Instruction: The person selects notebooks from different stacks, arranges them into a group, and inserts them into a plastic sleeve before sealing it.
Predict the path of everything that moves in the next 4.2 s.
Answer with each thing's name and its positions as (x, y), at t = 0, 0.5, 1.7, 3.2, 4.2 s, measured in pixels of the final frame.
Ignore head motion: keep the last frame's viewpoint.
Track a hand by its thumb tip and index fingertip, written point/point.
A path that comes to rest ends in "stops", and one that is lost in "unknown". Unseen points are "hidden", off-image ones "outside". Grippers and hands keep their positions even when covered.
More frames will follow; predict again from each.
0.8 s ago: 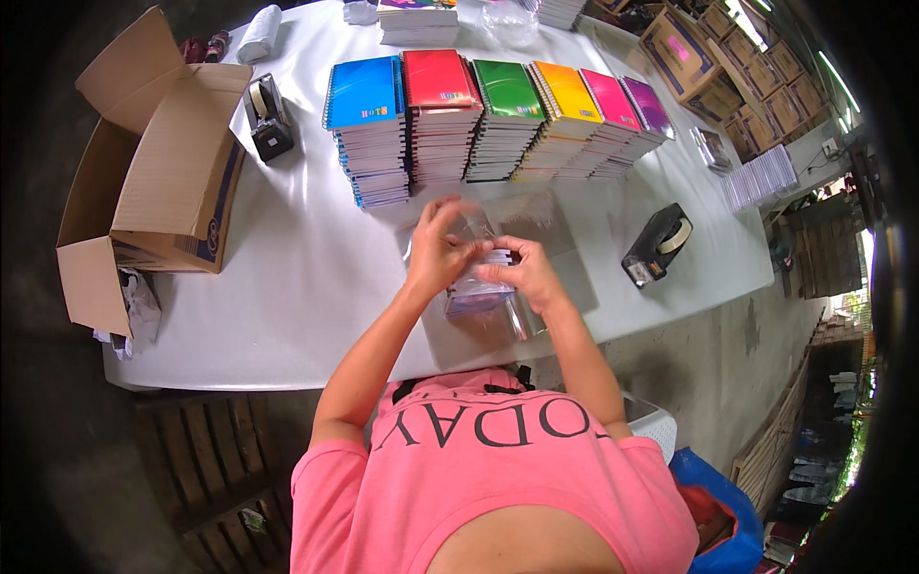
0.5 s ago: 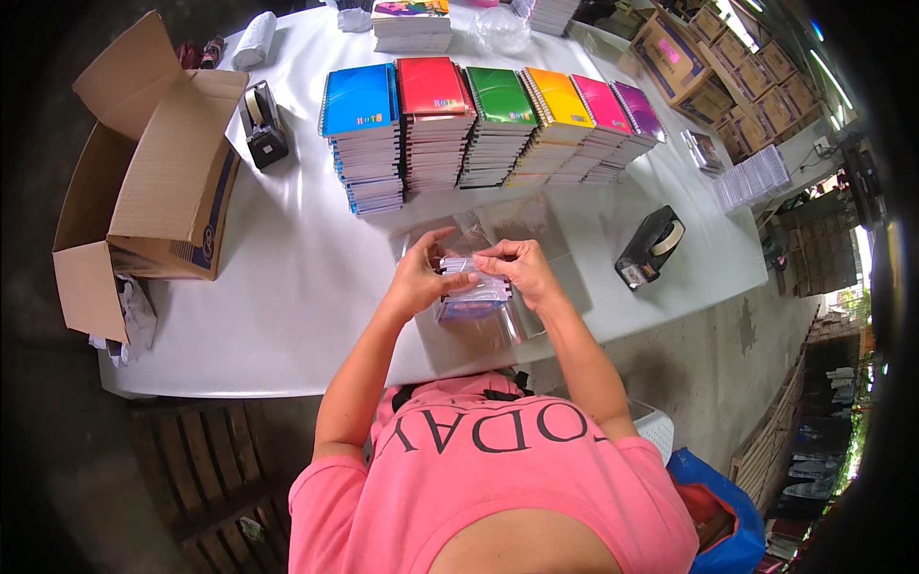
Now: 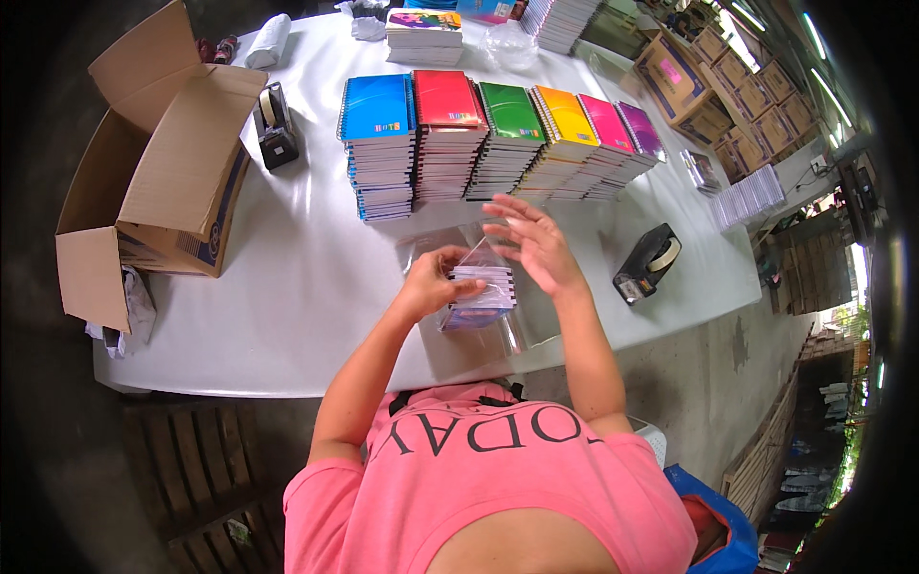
plastic-wrapped bundle of spiral notebooks: (478, 294) (481, 302) (485, 298) (488, 299) (679, 291)
left hand: (485, 287)/(471, 253) (475, 279)/(477, 268) (471, 321)/(484, 301) (475, 337)/(482, 278) (452, 319)/(428, 282)
right hand: (498, 240)/(489, 217) (487, 279)/(488, 272) (664, 283)/(654, 280) (479, 319)/(480, 328) (691, 300)/(696, 287)

